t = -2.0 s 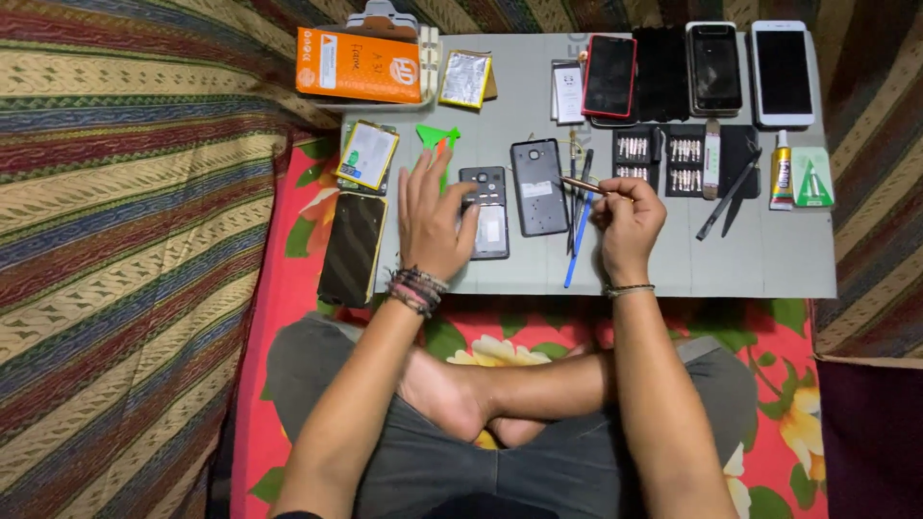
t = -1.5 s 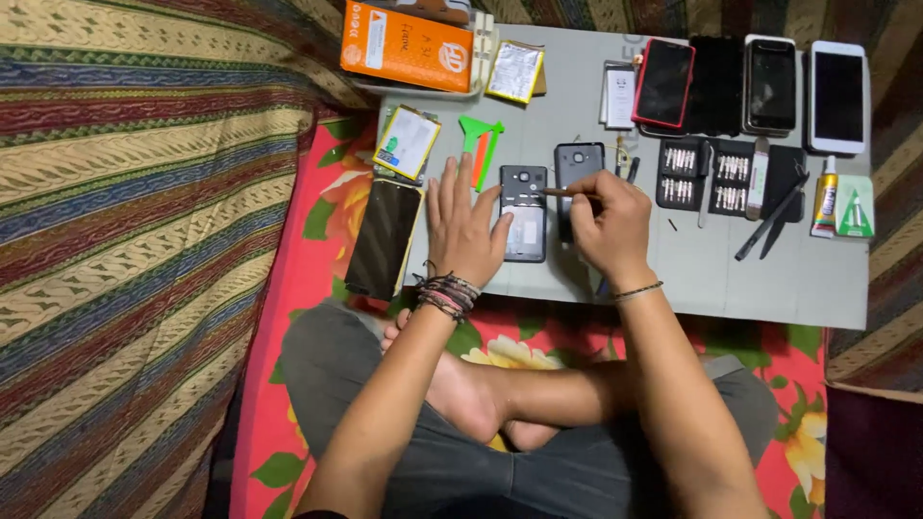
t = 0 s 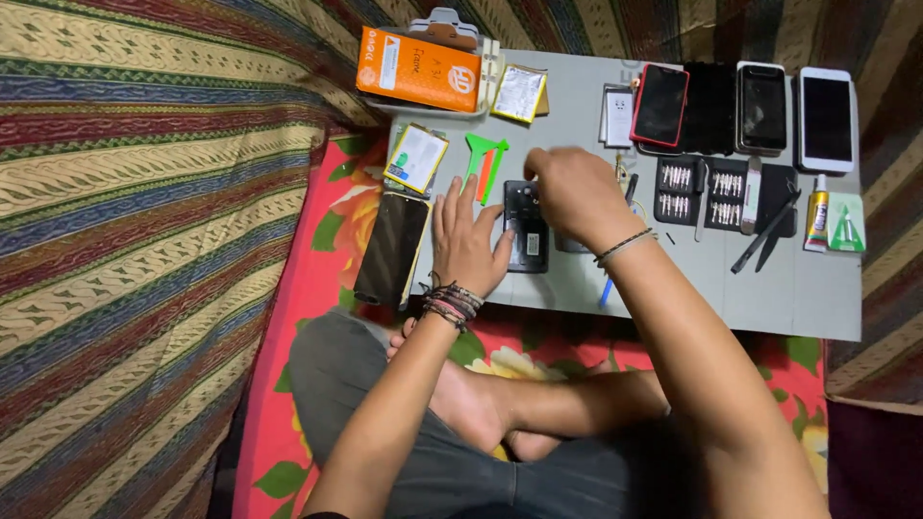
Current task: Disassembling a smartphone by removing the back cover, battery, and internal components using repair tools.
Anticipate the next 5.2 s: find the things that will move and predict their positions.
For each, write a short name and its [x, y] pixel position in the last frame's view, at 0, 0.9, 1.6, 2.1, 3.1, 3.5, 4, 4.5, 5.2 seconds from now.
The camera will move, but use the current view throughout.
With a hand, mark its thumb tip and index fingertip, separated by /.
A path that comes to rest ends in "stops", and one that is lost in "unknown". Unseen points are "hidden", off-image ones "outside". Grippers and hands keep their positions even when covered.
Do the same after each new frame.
gold precision screwdriver: [535, 179] hidden [541, 180] [561, 193] [658, 224] [657, 230] [576, 214] [526, 197] hidden
left hand: [512, 231]/[500, 208] [512, 232]/[500, 211] [512, 232]/[500, 213] [513, 232]/[500, 212] [596, 223]/[581, 221] [557, 219]/[565, 200] [517, 236]/[506, 215] stops
right hand: [547, 181]/[535, 175] [549, 191]/[532, 178] [555, 183]/[536, 179] [569, 188]/[569, 181] [675, 215]/[675, 211] [671, 223]/[674, 220] [577, 210]/[578, 195] [538, 193]/[529, 171] [535, 187]/[524, 170]

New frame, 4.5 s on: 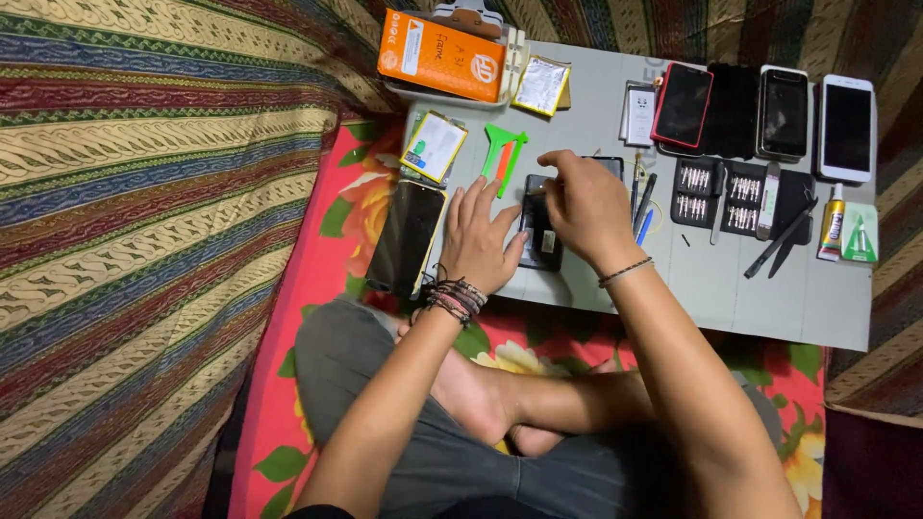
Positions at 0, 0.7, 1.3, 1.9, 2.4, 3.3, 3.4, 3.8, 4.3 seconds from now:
right hand: [554, 185]/[545, 162] [551, 179]/[541, 162] [545, 164]/[543, 165] [548, 168]/[543, 159] [543, 173]/[538, 166] [548, 166]/[528, 160] [547, 178]/[532, 164] stops

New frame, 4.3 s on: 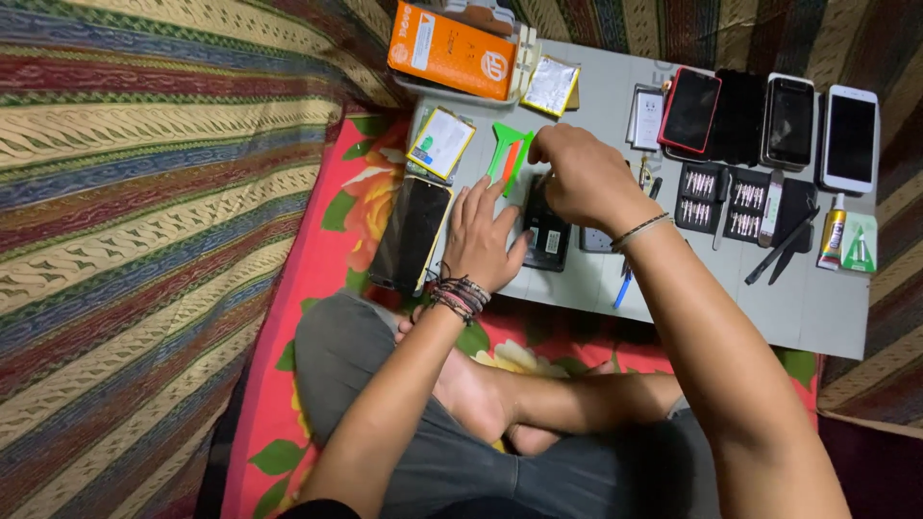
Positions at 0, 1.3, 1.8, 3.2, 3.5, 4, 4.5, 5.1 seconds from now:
gold precision screwdriver: [545, 177] [557, 181] [573, 185] [583, 196] [598, 214] [693, 233] [687, 236] [603, 182]
left hand: [529, 234]/[515, 214] [533, 230]/[519, 211] [532, 231]/[519, 210] [533, 227]/[524, 200] [552, 214]/[555, 195] [608, 218]/[601, 214] [535, 217]/[530, 192] [542, 227]/[525, 191]
right hand: [554, 172]/[540, 155] [567, 179]/[567, 170] [582, 181]/[576, 170] [590, 190]/[585, 177] [608, 210]/[606, 198] [706, 231]/[710, 225] [696, 232]/[702, 227] [613, 180]/[610, 169]

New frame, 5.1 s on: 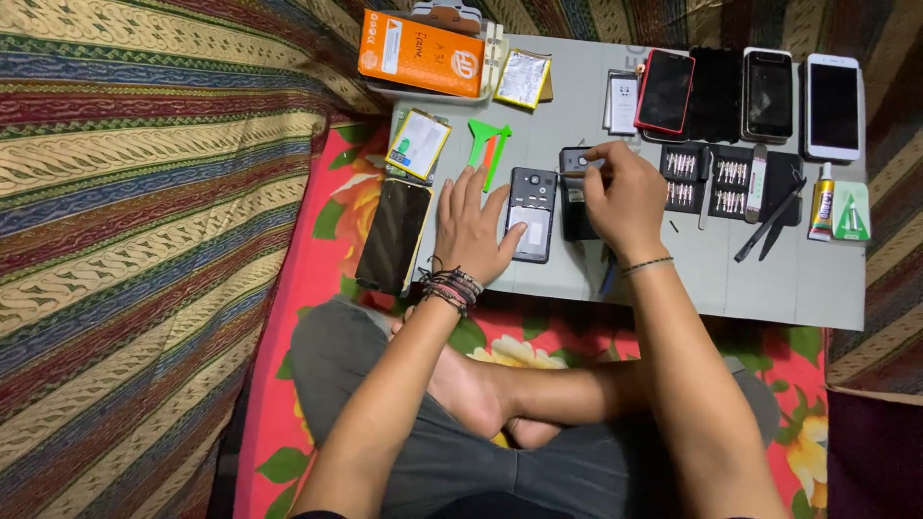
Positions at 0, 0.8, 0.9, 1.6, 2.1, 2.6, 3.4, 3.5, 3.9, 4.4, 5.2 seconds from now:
gold precision screwdriver: [583, 173] [566, 160] hidden hidden hidden hidden [563, 159] [562, 162] [566, 162] [604, 168] [639, 215]
left hand: [525, 222]/[506, 187] [524, 223]/[506, 190] [524, 222]/[506, 190] [523, 223]/[505, 191] [522, 222]/[504, 191] [521, 224]/[505, 192] [523, 224]/[507, 193] [523, 224]/[506, 193] [523, 224]/[506, 194] [522, 223]/[506, 192] [606, 203]/[600, 195]
right hand: [593, 170]/[588, 159] [576, 159]/[568, 147] [574, 151]/[570, 145] [578, 148]/[568, 142] [577, 154]/[564, 144] [575, 150]/[569, 141] [581, 158]/[567, 143] [579, 159]/[569, 140] [584, 163]/[570, 148] [613, 169]/[614, 156] [650, 218]/[657, 209]

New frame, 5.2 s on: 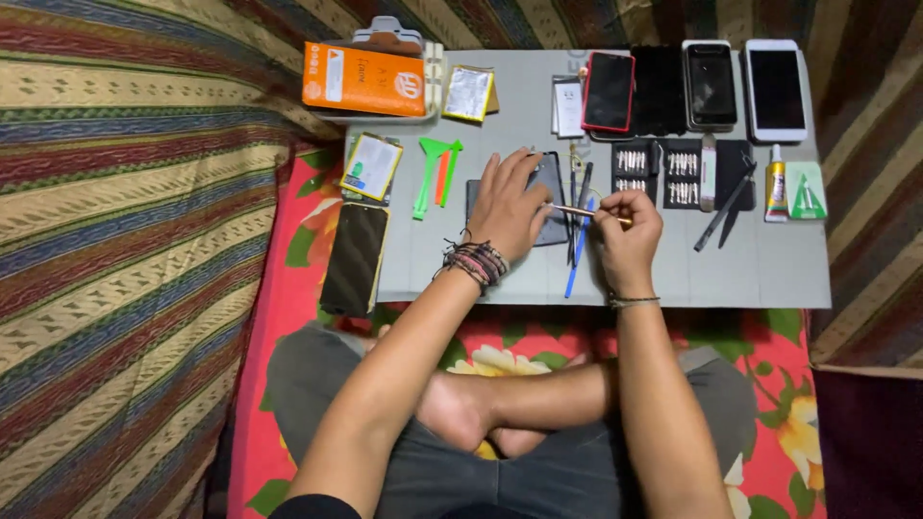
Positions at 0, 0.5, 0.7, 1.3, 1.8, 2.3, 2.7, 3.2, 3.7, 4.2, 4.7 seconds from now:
gold precision screwdriver: [588, 213] [598, 211] [594, 207] [476, 180] [477, 171] hidden hidden hidden [483, 167] [475, 171] hidden
left hand: [551, 205]/[545, 198] [535, 206]/[538, 187] [472, 218]/[467, 185] [470, 219]/[458, 199] stops
right hand: [599, 214]/[605, 205] [606, 212]/[611, 205] [605, 208]/[608, 202] [486, 173]/[477, 161] [488, 158]/[480, 152] [471, 155]/[467, 151] [475, 167]/[478, 159] [479, 167]/[461, 154] [502, 165]/[490, 160] [486, 163]/[488, 160] [468, 166]/[461, 147]

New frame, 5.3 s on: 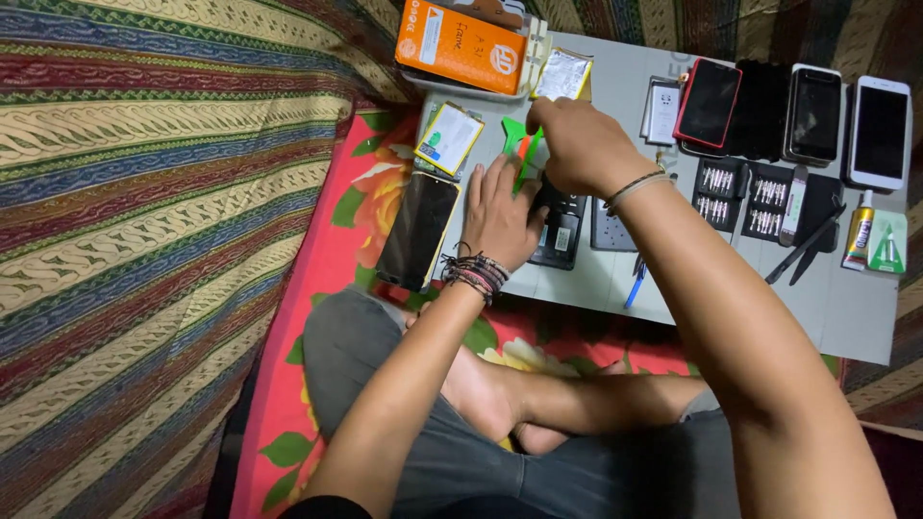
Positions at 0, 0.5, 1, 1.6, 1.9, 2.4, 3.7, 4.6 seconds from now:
gold precision screwdriver: hidden hidden hidden hidden hidden hidden [669, 222] [698, 231]
left hand: [544, 208]/[535, 186] [545, 208]/[535, 185] [539, 209]/[534, 183] [539, 211]/[532, 188] [540, 209]/[533, 187] [540, 210]/[535, 186] [599, 209]/[599, 179] [585, 216]/[582, 191]
right hand: [557, 151]/[540, 129] [565, 158]/[547, 143] [572, 158]/[549, 142] [557, 154]/[565, 130] [560, 148]/[569, 137] [565, 157]/[568, 141] [682, 229]/[679, 219] [700, 242]/[700, 231]

